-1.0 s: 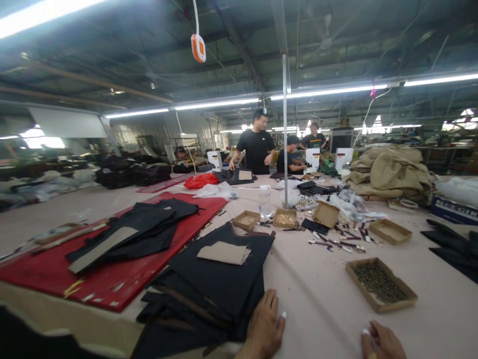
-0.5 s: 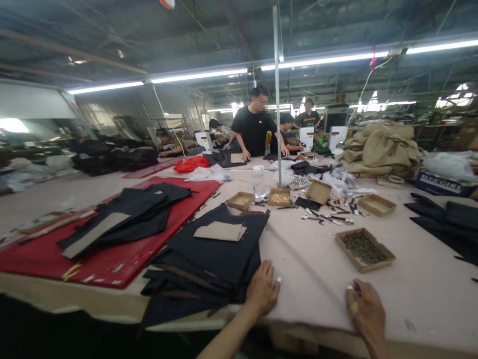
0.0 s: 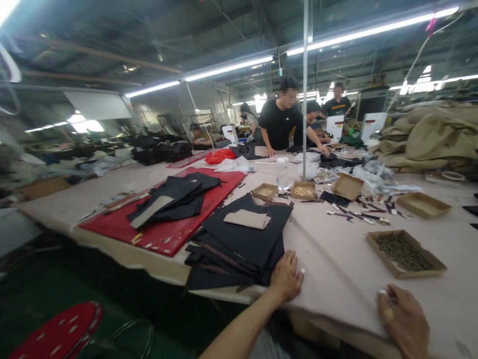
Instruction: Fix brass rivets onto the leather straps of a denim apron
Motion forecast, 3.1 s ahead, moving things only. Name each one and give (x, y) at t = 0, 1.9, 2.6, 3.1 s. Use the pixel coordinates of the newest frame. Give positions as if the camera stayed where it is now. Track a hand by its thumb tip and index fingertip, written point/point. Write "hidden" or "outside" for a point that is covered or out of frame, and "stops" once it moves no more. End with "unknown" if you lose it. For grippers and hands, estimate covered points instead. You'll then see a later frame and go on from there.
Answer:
stack of dark denim apron pieces with leather straps: (239, 242) (207, 232) (211, 238) (215, 243)
small cardboard box of brass rivets: hidden (271, 224) (263, 219) (290, 227)
left hand: (303, 274)/(301, 258) (201, 242)/(200, 235) (209, 248)/(207, 241) (213, 250)/(212, 241)
right hand: (385, 296)/(390, 289) (361, 279)/(364, 275) (270, 233)/(273, 227) (303, 242)/(304, 243)

